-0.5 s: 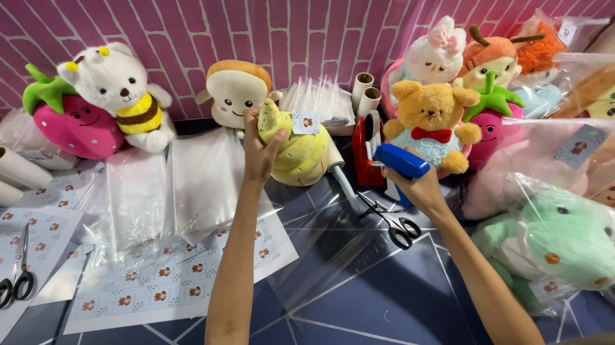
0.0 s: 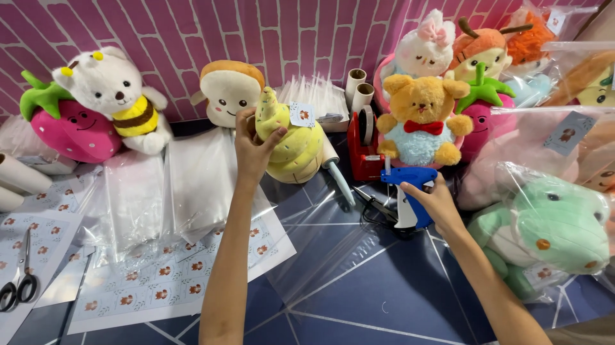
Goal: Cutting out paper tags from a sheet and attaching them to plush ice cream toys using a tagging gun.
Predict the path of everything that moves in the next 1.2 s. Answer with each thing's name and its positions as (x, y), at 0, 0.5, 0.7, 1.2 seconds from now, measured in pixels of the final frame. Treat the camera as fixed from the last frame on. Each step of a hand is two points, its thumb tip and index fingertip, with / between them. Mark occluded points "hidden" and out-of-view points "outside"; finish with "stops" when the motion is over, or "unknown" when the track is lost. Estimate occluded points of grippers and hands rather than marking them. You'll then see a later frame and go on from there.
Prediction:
left hand: (290, 126)/(263, 109) (285, 119)/(265, 107) (283, 118)/(265, 104) (286, 122)/(276, 113)
right hand: (395, 182)/(418, 173) (403, 190)/(430, 178) (412, 190)/(434, 180) (309, 125)/(310, 99)

